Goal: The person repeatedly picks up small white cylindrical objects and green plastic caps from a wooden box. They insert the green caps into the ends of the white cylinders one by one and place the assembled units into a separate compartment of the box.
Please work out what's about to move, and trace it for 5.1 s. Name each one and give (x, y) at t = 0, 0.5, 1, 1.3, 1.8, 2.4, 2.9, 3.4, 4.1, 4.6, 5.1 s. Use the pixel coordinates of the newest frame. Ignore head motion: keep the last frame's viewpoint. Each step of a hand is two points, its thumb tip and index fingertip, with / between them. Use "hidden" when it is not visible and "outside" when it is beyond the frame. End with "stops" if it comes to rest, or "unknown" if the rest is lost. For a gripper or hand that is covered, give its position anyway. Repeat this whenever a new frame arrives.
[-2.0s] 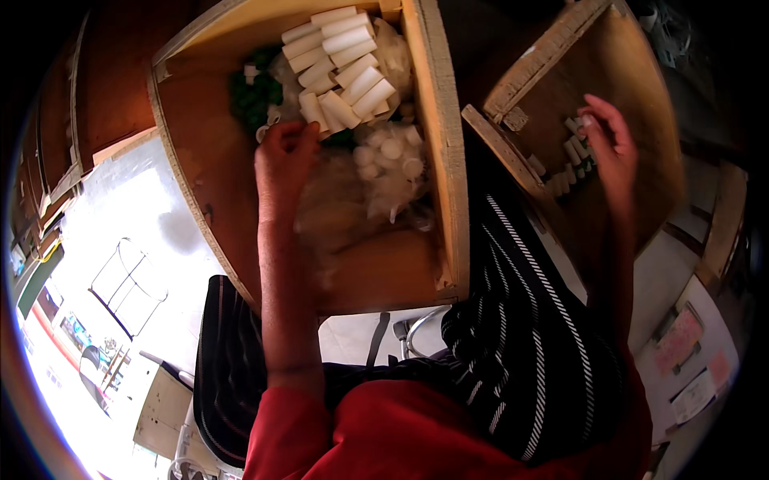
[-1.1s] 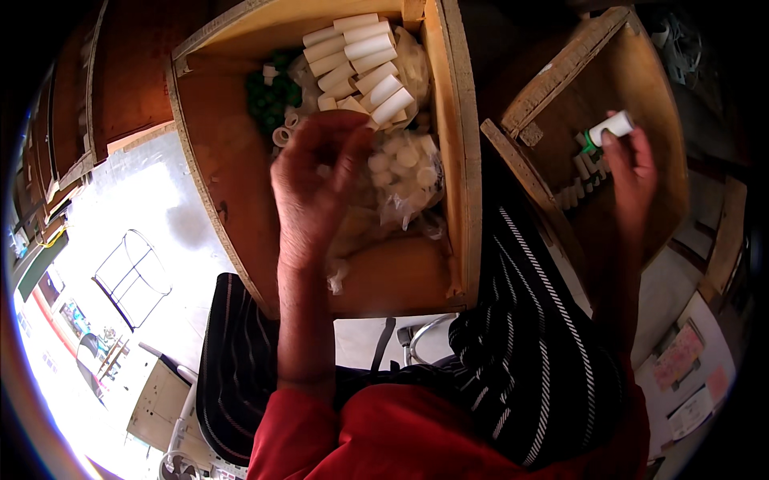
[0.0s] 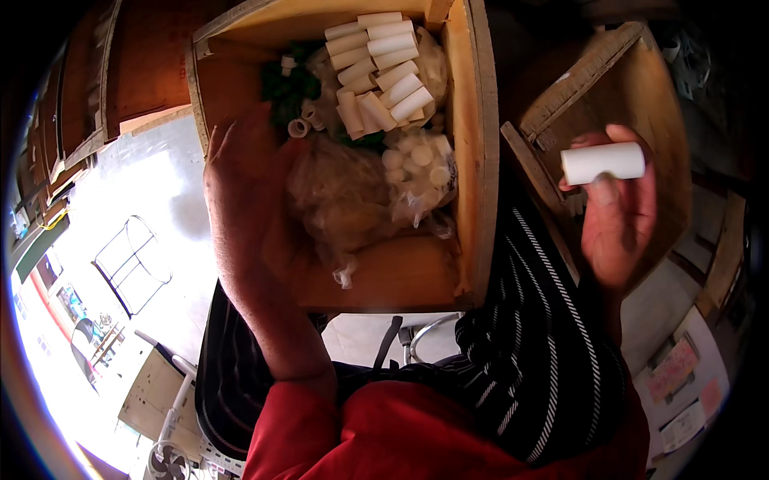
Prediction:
white plastic tube: (603, 162) (481, 166) (338, 77) (349, 78) (352, 74) (348, 78) stops
white plastic tube: hidden hidden hidden hidden hidden hidden (552, 163) (580, 139) (434, 121) (345, 61) (349, 60)
left hand: (289, 145)/(272, 116) (458, 192)/(457, 155) (332, 93)/(324, 77) (334, 95)/(336, 76) (332, 90)/(336, 68) (322, 112)/(319, 94) (509, 228)/(491, 145) (301, 130)/(285, 95) (422, 148)/(416, 113) (335, 83)/(327, 63) (334, 87)/(326, 66)
right hand: (596, 178)/(609, 123) (488, 181)/(493, 139) (532, 171)/(536, 119) (593, 144)/(592, 109) (596, 156)/(599, 145) (586, 164)/(591, 159) (559, 179)/(559, 131) (589, 147)/(587, 110) (504, 169)/(512, 113) (587, 146)/(585, 111) (616, 141)/(617, 130)

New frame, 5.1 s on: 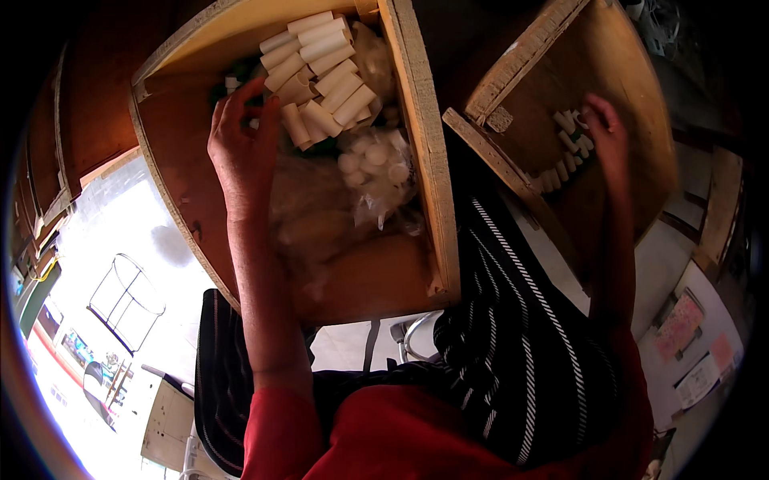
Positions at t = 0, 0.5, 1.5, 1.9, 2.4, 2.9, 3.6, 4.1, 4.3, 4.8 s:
white plastic tube: hidden hidden (469, 159) (598, 95) (414, 164) (331, 81) stops
green plastic cap: hidden hidden (418, 182) (302, 152) hidden hidden hidden hidden hidden hidden
white plastic tube: hidden hidden hidden hidden hidden hidden hidden (584, 94) (547, 114) (549, 114)
green plastic cap: hidden hidden hidden hidden hidden hidden hidden hidden (505, 140) (342, 152)
left hand: (275, 101)/(264, 81) (277, 114)/(269, 92) (452, 207)/(428, 152) (313, 165)/(299, 136) (414, 193)/(401, 141) (335, 93)/(318, 77) (295, 106)/(290, 87) (332, 130)/(325, 110) (447, 201)/(417, 135) (354, 171)/(331, 133)
right hand: (587, 109)/(587, 97) (562, 127)/(569, 116) (476, 178)/(480, 130) (618, 107)/(599, 72) (433, 178)/(431, 129) (572, 105)/(559, 77) (559, 122)/(564, 113) (578, 101)/(582, 89) (557, 117)/(545, 83) (564, 127)/(542, 87)

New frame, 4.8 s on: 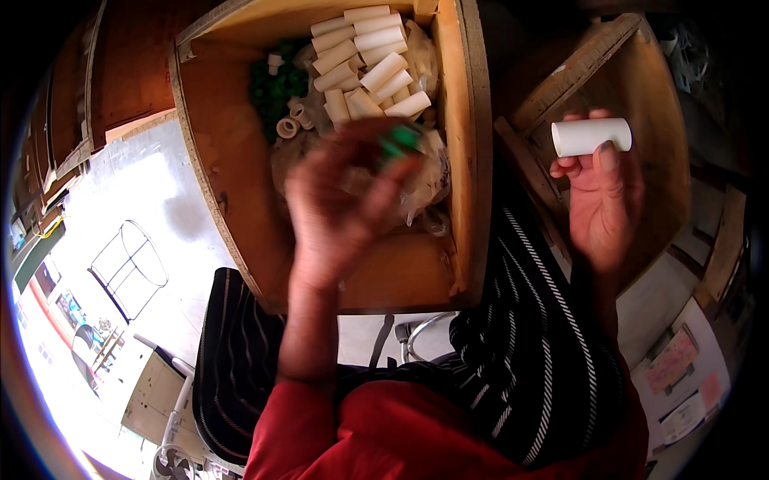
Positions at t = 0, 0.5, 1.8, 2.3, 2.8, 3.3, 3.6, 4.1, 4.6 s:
white plastic tube: (591, 137) (461, 165) (352, 109) (353, 107) hidden hidden hidden hidden hidden
clear bag of white caps: (425, 180) (425, 180) (425, 180) (425, 180) (425, 180) (425, 180) (425, 180) (416, 157) (400, 167)
left hand: (407, 162)/(390, 122) (453, 195)/(439, 152) (372, 122)/(335, 104) (376, 125)/(343, 88) (388, 123)/(367, 87) (388, 121)/(369, 85) stops
right hand: (605, 150)/(587, 111) (467, 178)/(471, 132) (436, 149)/(438, 141) (432, 148)/(430, 135) (430, 152)/(425, 135) (432, 141)/(403, 122) (435, 211)/(421, 183) (423, 220)/(427, 220) (433, 144)/(429, 136)

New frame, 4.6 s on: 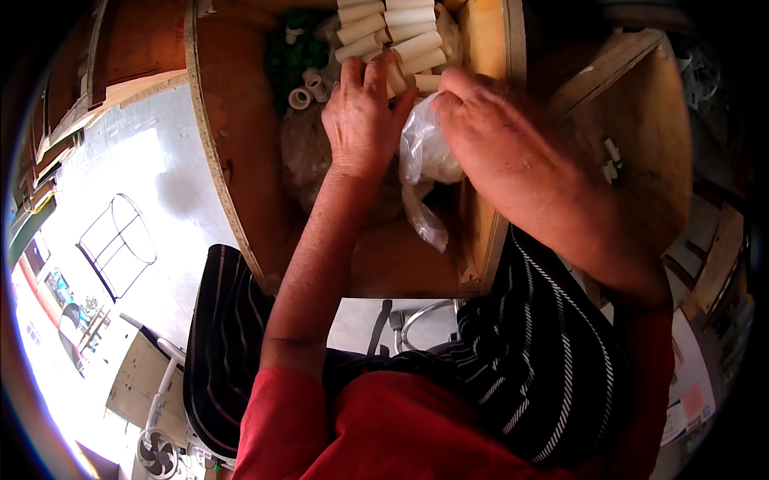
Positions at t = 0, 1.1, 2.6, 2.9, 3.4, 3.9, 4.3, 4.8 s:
clear bag of white caps: (428, 144) (430, 112) (425, 122) (434, 126) (430, 121) (448, 131) stops
left hand: (407, 95)/(388, 57) (448, 163)/(448, 127) (422, 153)/(413, 144) (423, 139)/(416, 143) (428, 147)/(418, 144) (439, 100)/(436, 80) (426, 100)/(419, 87) (425, 97)/(415, 89)
right hand: (459, 125)/(454, 117) (456, 183)/(453, 174) (506, 398)/(467, 420) (511, 388)/(470, 401) (503, 357)/(460, 368) (525, 328)/(491, 335) (611, 250)/(585, 230) (605, 144)/(610, 135)

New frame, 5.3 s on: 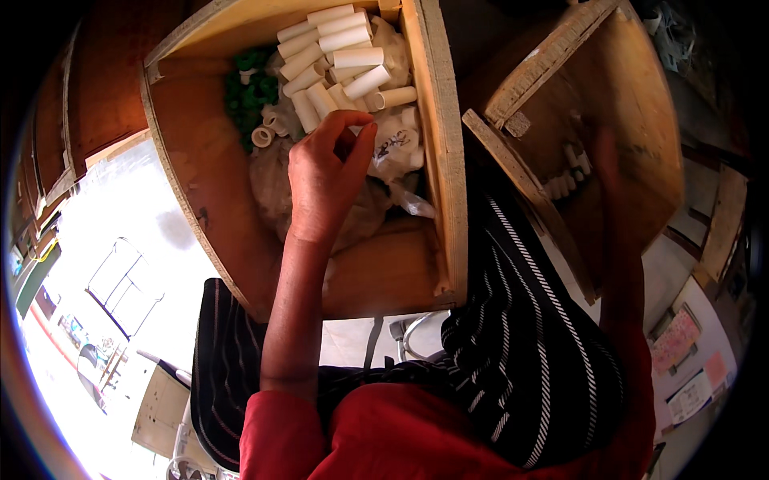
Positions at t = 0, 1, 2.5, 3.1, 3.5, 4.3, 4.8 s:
white plastic tube: hidden (455, 175) (453, 217) (479, 266) (519, 213) (368, 134) (379, 115)
green plastic cap: hidden (420, 185) (420, 196) (442, 260) hidden hidden hidden
left hand: (368, 132)/(365, 124) (451, 208)/(447, 155) (464, 228)/(445, 173) (466, 262)/(459, 229) (261, 125)/(246, 100) (373, 150)/(361, 128) (378, 117)/(369, 108)
right hand: (574, 122)/(577, 120) (506, 181)/(502, 128) (464, 235)/(474, 181) (458, 293)/(458, 225) (513, 236)/(503, 194) (462, 196)/(463, 144) (470, 187)/(468, 147)

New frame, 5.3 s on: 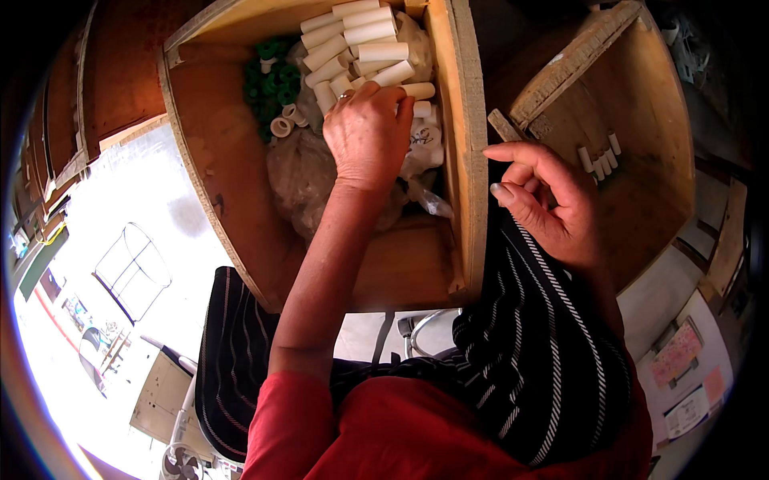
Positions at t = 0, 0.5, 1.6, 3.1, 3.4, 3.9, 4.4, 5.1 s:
white plastic tube: (382, 52) (382, 52) (388, 53) (389, 70) (389, 70) (389, 70) (389, 70) hidden
white plastic tube: hidden hidden hidden (612, 124) (567, 175) (545, 188) (623, 151) (395, 72)
green plastic cap: hidden hidden hidden hidden (517, 199) (489, 204) hidden hidden
left hand: (408, 101)/(396, 100) (385, 107)/(369, 99) (365, 74)/(373, 49) (386, 125)/(386, 108) (525, 235)/(500, 140) (518, 228)/(501, 172) (277, 111)/(249, 87) (393, 102)/(377, 77)
right hand: (498, 188)/(494, 155) (500, 183)/(495, 152) (500, 183)/(496, 152) (600, 134)/(603, 125) (568, 193)/(565, 146) (559, 197)/(543, 160) (642, 162)/(626, 124) (576, 146)/(559, 109)

